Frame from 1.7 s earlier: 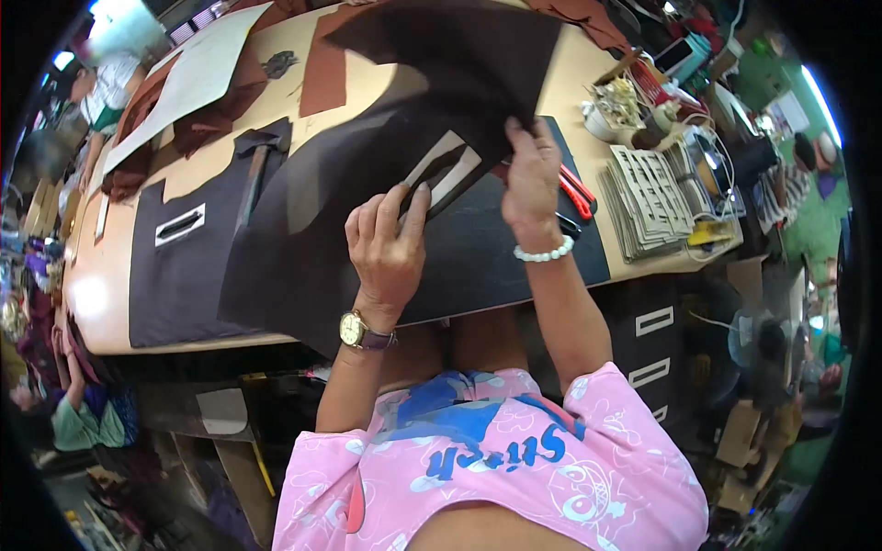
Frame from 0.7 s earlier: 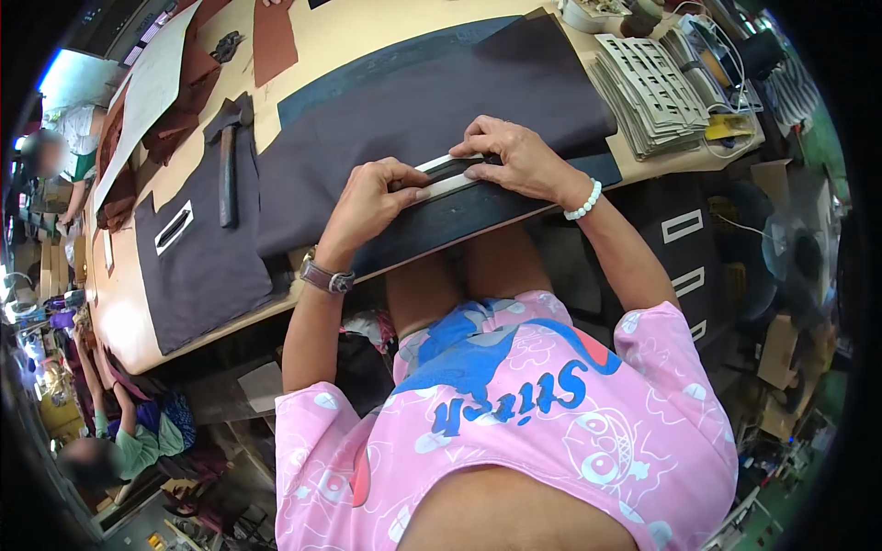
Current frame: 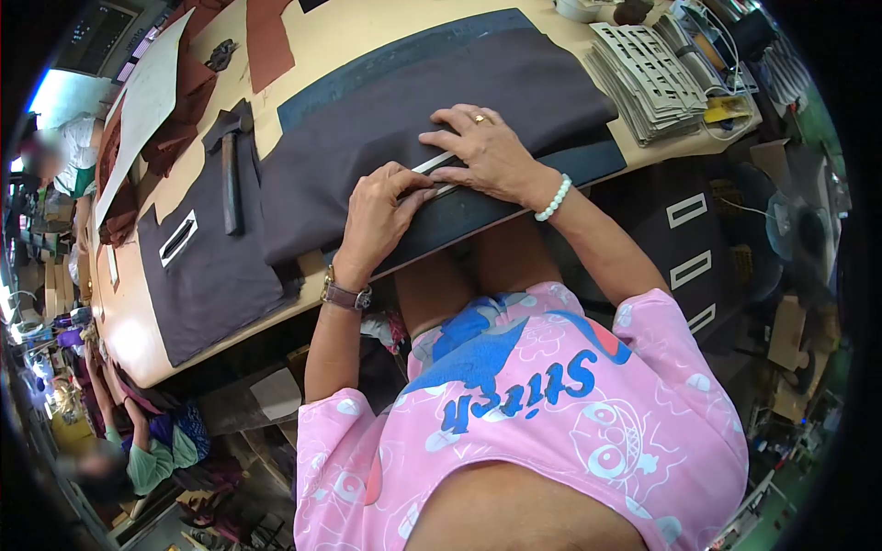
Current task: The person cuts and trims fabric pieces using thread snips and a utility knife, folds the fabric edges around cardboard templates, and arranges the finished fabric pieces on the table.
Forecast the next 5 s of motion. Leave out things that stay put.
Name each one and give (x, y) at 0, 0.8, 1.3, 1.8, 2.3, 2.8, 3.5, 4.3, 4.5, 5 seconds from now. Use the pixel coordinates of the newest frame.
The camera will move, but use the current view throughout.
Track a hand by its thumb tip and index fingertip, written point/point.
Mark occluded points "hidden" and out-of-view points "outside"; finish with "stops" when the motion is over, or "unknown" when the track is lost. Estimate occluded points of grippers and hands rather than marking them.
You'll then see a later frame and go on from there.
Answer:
dark fabric panel with white slot template: (420, 127) (399, 151) (400, 153) (393, 140) (374, 139) (235, 162) (106, 193) (186, 274) (177, 242) (134, 157)
left hand: (424, 192)/(426, 180) (369, 230)/(358, 221) (367, 231)/(356, 221) (323, 135)/(296, 116) (288, 120)/(290, 111) (157, 197)/(156, 189) (60, 236)/(62, 237) (172, 329)/(163, 334) (136, 285)/(129, 287) (93, 201)/(76, 205)
right hand: (438, 176)/(432, 136) (433, 179)/(424, 139) (386, 205)/(377, 169) (385, 146)/(392, 110) (343, 120)/(342, 97) (287, 36)/(287, 27) (139, 72)/(119, 77) (245, 254)/(232, 261) (197, 134)/(197, 123) (171, 28)/(165, 20)

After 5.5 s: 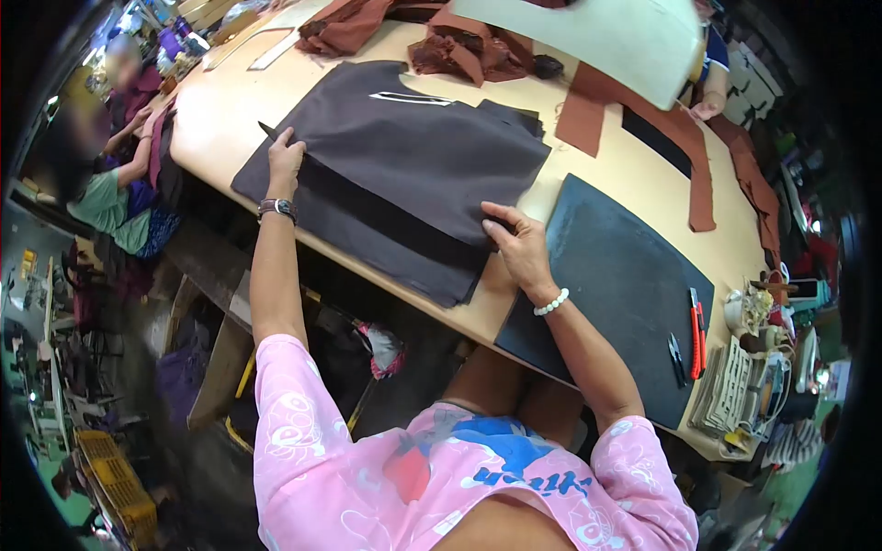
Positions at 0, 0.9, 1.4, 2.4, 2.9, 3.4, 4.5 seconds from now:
dark fabric panel with white slot template: (407, 158) (370, 188) (387, 179) (375, 168) (385, 168) (390, 172) (391, 179)
hammer with wooden handle: (495, 160) (495, 160) (495, 160) (495, 160) (495, 160) hidden (529, 111)
left hand: (302, 146)/(292, 128) (327, 151)/(301, 127) (425, 136)/(397, 115) (420, 147)/(406, 117) (432, 134)/(407, 115) (441, 138)/(407, 115) (449, 143)/(408, 115)
right hand: (486, 224)/(483, 209) (443, 269)/(449, 235) (451, 255)/(456, 229) (436, 174)/(410, 152) (470, 153)/(468, 112) (510, 144)/(511, 108) (579, 94)/(592, 57)

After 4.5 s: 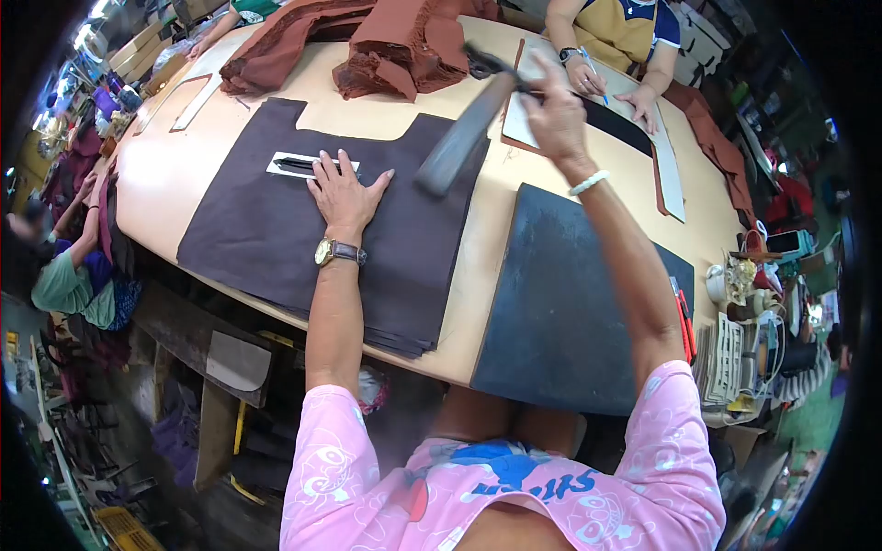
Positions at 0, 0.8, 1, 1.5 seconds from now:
hammer with wooden handle: (467, 127) (424, 211) stops
left hand: (388, 173)/(338, 150) (339, 163)/(311, 166) (330, 163)/(320, 168) (564, 327)/(562, 281)
right hand: (522, 96)/(533, 51) (546, 338)/(554, 302) (561, 430)/(575, 409) (622, 472)/(633, 466)

